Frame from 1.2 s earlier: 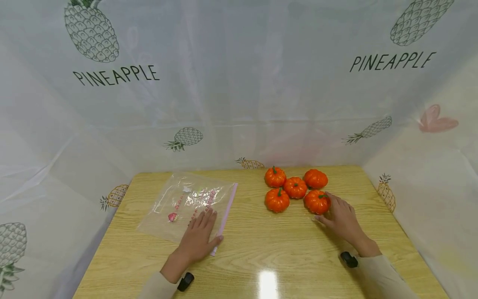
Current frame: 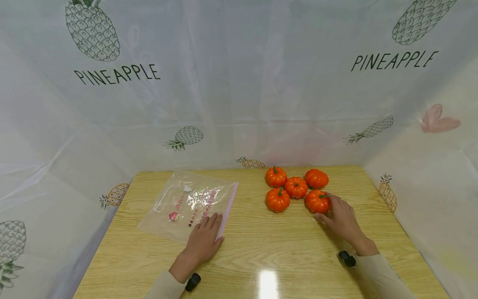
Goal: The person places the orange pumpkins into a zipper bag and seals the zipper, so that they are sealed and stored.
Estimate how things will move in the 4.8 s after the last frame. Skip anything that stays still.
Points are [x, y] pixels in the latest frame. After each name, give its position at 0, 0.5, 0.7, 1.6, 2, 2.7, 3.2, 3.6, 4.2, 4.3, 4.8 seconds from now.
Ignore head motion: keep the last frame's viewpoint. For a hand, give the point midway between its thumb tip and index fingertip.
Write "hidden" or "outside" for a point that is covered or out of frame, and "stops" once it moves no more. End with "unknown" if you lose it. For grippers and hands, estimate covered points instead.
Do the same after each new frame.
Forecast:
small orange pumpkin: [317, 202] [317, 202] [317, 202] [317, 202] [317, 201] [316, 202] [312, 206] [296, 208] [270, 215] [264, 218] [248, 224]
right hand: [325, 207] [326, 207] [326, 206] [325, 206] [324, 205] [323, 207] [318, 209] [301, 212] [274, 219] [268, 221] [251, 227]

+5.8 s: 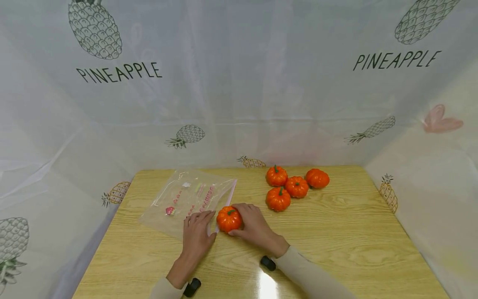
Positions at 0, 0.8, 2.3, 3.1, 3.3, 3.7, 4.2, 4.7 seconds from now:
small orange pumpkin: [230, 219] [222, 220] [214, 217] [211, 217] [209, 216] stops
right hand: [230, 223] [222, 223] [215, 220] [214, 218] [212, 217] [213, 218] [226, 219] [260, 211]

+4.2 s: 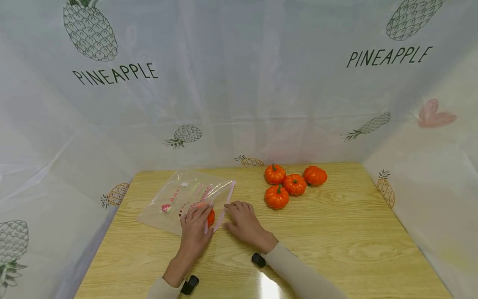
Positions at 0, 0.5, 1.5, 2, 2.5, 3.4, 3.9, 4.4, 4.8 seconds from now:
small orange pumpkin: [276, 197] [276, 197] [275, 197] [274, 196] [275, 197] [274, 197] [274, 197] [271, 203] [254, 207]
right hand: [224, 218] [258, 209] [282, 203] [280, 200] [280, 200] [281, 201] [281, 202] [277, 206] [259, 212]

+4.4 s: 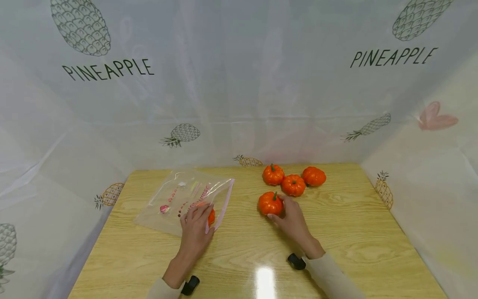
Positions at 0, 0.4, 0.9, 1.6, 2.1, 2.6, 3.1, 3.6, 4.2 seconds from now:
small orange pumpkin: [270, 204] [253, 209] [238, 214] [225, 216] [222, 216] [218, 217] [215, 216] stops
right hand: [276, 207] [258, 214] [241, 218] [227, 219] [223, 217] [219, 217] [218, 217] [221, 218] [233, 217]

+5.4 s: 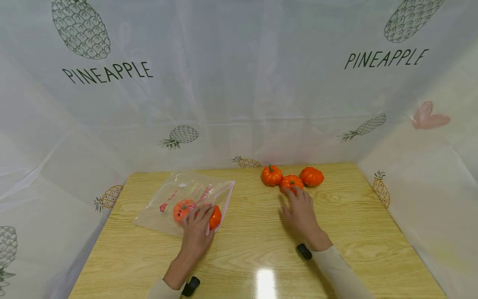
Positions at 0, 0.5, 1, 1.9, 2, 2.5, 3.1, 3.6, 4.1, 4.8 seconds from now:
small orange pumpkin: [291, 184] [291, 186] [290, 186] [286, 189] [284, 189] [280, 193] [260, 202] [245, 209] [235, 213] [225, 214]
right hand: [286, 200] [294, 194] [294, 191] [292, 193] [291, 193] [284, 197] [263, 206] [247, 213] [237, 216] [226, 218]

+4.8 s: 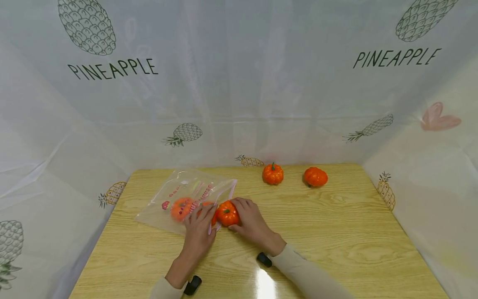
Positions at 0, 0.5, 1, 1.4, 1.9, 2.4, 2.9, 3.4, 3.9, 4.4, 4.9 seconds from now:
small orange pumpkin: [228, 213] [219, 215] [218, 216] [217, 215] [215, 215] [212, 215] stops
right hand: [229, 217] [218, 218] [223, 218] [219, 217] [219, 217] [218, 217] [217, 218] [238, 213] [278, 198] [308, 188] [321, 180]

